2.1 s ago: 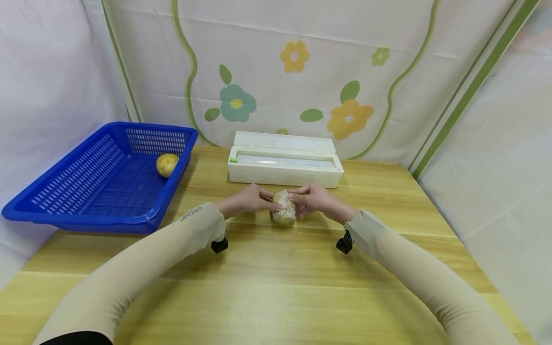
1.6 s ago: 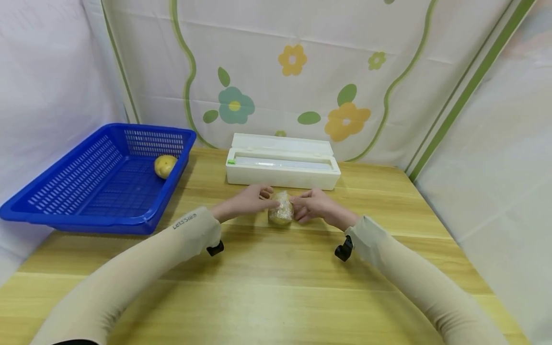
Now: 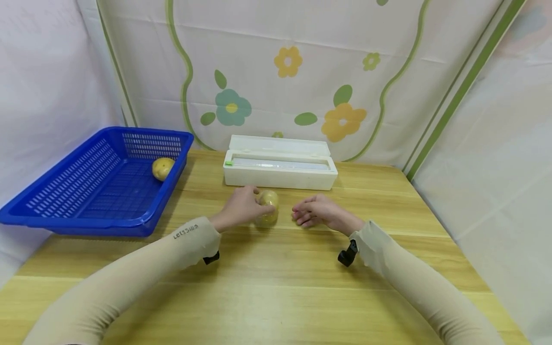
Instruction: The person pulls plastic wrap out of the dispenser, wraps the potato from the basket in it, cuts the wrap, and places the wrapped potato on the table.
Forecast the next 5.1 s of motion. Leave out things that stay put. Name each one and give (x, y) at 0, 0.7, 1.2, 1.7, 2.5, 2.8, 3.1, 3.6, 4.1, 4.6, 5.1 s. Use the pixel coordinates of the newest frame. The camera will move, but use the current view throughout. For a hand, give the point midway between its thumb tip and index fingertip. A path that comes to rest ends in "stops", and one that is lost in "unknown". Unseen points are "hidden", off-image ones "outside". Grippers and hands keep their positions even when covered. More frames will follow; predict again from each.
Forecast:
plastic-wrapped potato: (267, 208) (263, 210) (262, 211) (260, 210) (255, 211) stops
left hand: (268, 206) (252, 203) (251, 207) (249, 204) (240, 207) (233, 202) (232, 196) (232, 190) (231, 192) stops
right hand: (294, 211) (294, 210) (289, 210) (290, 210) (284, 208) (275, 204) (264, 204) (258, 205) (254, 212) (253, 213) (252, 216)

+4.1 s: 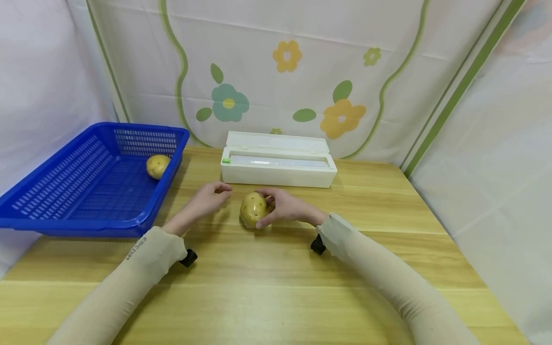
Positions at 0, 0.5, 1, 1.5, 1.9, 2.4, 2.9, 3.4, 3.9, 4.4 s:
plastic-wrapped potato: (253, 210) (252, 211) (253, 211) (255, 209) (271, 203) (328, 187) (371, 181) (377, 183) stops
left hand: (229, 191) (230, 193) (230, 194) (230, 194) (231, 194) (235, 190) (240, 194) stops
right hand: (253, 211) (252, 212) (251, 215) (252, 213) (269, 207) (329, 190) (373, 182) (381, 183) stops

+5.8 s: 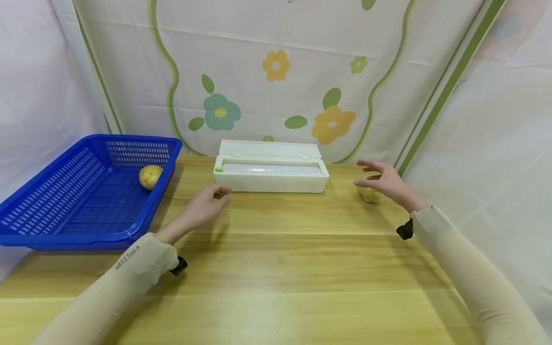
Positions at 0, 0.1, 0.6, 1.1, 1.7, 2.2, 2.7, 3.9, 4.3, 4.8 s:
clear plastic wrap sheet: hidden hidden hidden hidden (271, 170) (272, 170) (273, 165) (274, 165) (274, 161) (274, 153)
left hand: (229, 194) (230, 192) (235, 176) (229, 169) (228, 167) (231, 168) (231, 157) (229, 159) (229, 149) (226, 133)
right hand: (358, 171) (352, 172) (319, 170) (313, 172) (313, 172) (313, 169) (316, 160) (320, 162) (320, 155) (324, 139)

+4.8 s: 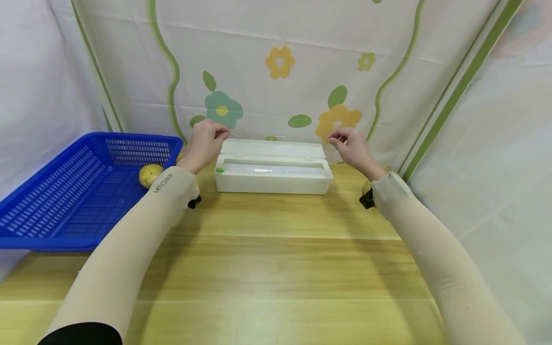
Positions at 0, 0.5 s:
left hand: (228, 132) (226, 111)
right hand: (329, 139) (337, 119)

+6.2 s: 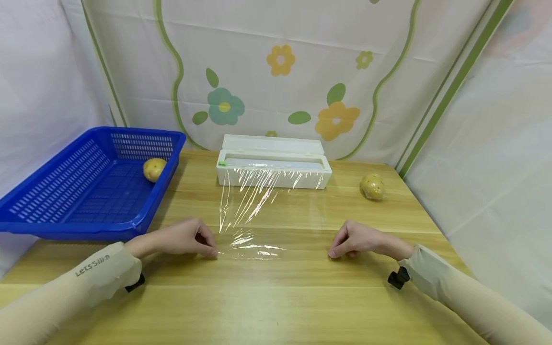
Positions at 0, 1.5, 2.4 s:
left hand: (213, 259) (220, 224) (147, 124)
right hand: (333, 258) (324, 231) (334, 218)

